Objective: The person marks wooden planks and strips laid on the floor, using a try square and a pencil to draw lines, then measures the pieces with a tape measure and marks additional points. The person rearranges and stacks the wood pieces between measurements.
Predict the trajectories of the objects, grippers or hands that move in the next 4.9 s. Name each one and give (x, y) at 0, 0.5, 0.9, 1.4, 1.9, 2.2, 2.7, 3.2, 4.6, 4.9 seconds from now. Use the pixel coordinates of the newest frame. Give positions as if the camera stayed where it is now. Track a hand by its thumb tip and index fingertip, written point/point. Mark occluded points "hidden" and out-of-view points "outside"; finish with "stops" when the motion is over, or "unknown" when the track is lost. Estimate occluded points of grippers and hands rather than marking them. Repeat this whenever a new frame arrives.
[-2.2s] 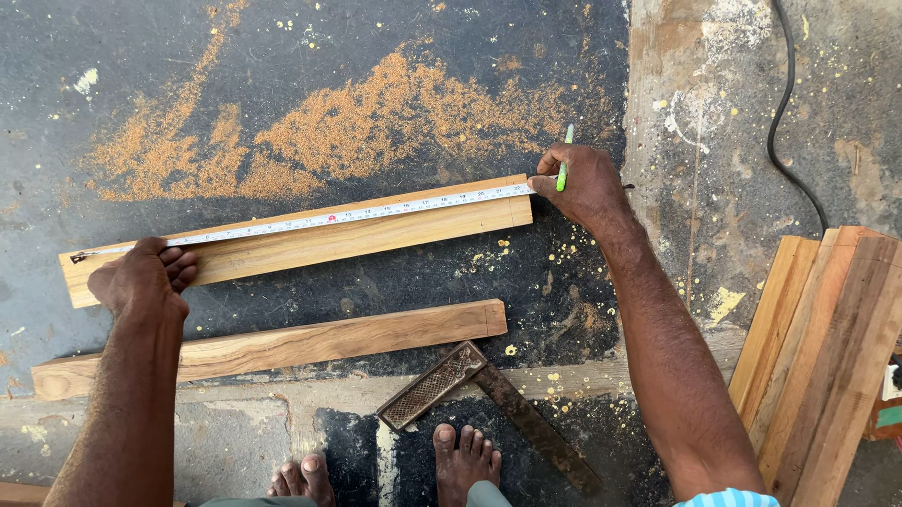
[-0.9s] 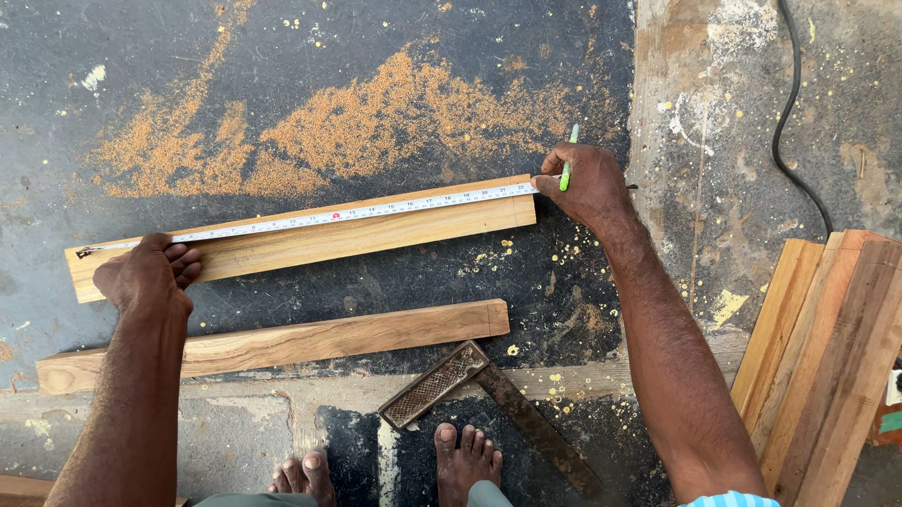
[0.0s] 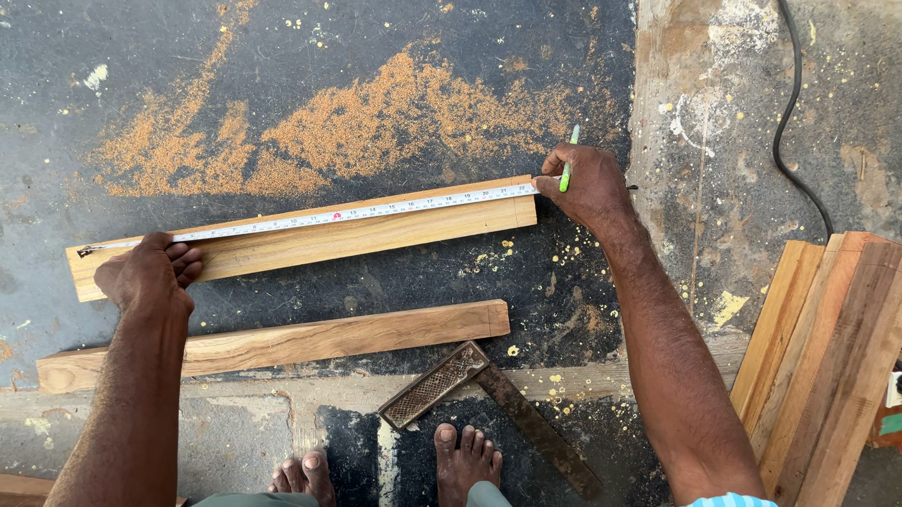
narrow brown wooden strip: (275, 345) (275, 345) (275, 345) (301, 323) (104, 305) (321, 291) (270, 316) (275, 335) stops
blue tape measure with white blade: (328, 217) (328, 216) (330, 214) (643, 286) (622, 227) (509, 235) (334, 285) (341, 270) (336, 297) (306, 311)
green pencil: (569, 159) (569, 158) (569, 156) (683, 330) (659, 239) (600, 260) (481, 261) (532, 246) (570, 268) (559, 278)
left hand: (163, 235)/(165, 243) (164, 234)/(165, 244) (166, 226)/(172, 235) (346, 329)/(342, 299) (76, 271)/(81, 268) (273, 280)/(283, 296) (252, 295)/(258, 312) (213, 274)/(226, 292) (213, 302)/(226, 312) (201, 313)/(203, 323)
right hand: (538, 187)/(548, 176) (538, 185)/(548, 175) (536, 183)/(548, 171) (652, 319)/(648, 312) (627, 260)/(629, 276) (545, 256)/(554, 258) (444, 285)/(459, 269) (492, 261)/(511, 253) (532, 285)/(547, 277) (523, 294)/(535, 289)

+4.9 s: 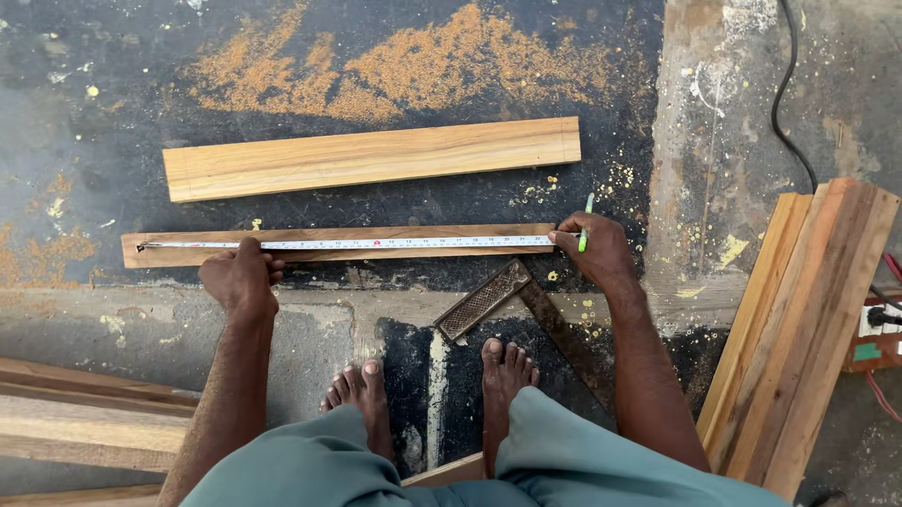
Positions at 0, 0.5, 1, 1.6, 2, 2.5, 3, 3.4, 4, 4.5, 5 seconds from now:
green pencil: (585, 224) (572, 226) (566, 228) (565, 227) (565, 229) (602, 235) (573, 245) stops
left hand: (255, 242)/(256, 251) (244, 250)/(245, 260) (486, 321)/(480, 306) (537, 309)/(526, 297) (528, 302)/(516, 288) (524, 301)/(513, 284) (525, 302)/(520, 278) stops
right hand: (552, 238)/(561, 236) (542, 244)/(553, 236) (537, 249)/(550, 240) (536, 249)/(549, 241) (535, 250)/(549, 241) (594, 224)/(578, 212) (550, 247)/(549, 238) stops

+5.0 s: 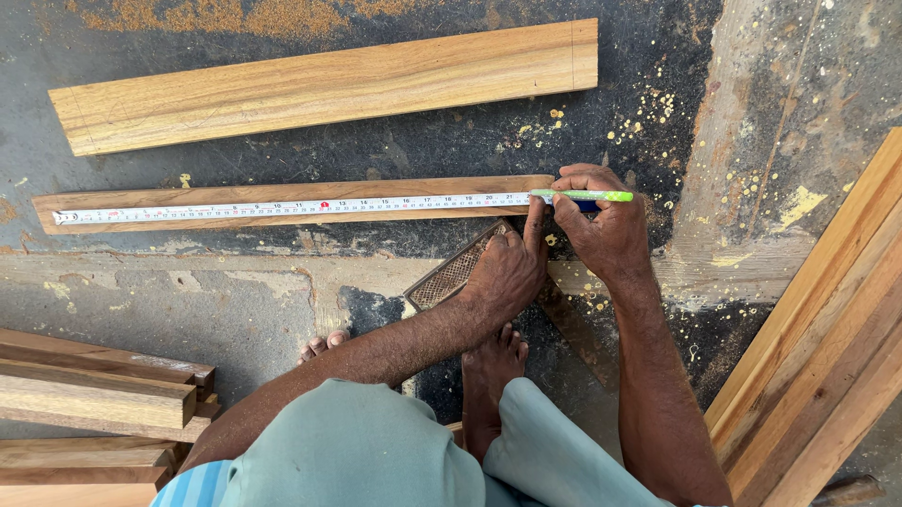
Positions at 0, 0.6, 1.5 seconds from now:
green pencil: (582, 194) (583, 193) (602, 199)
right hand: (557, 198)/(559, 185) (557, 198)/(561, 186) (582, 198)/(577, 184)

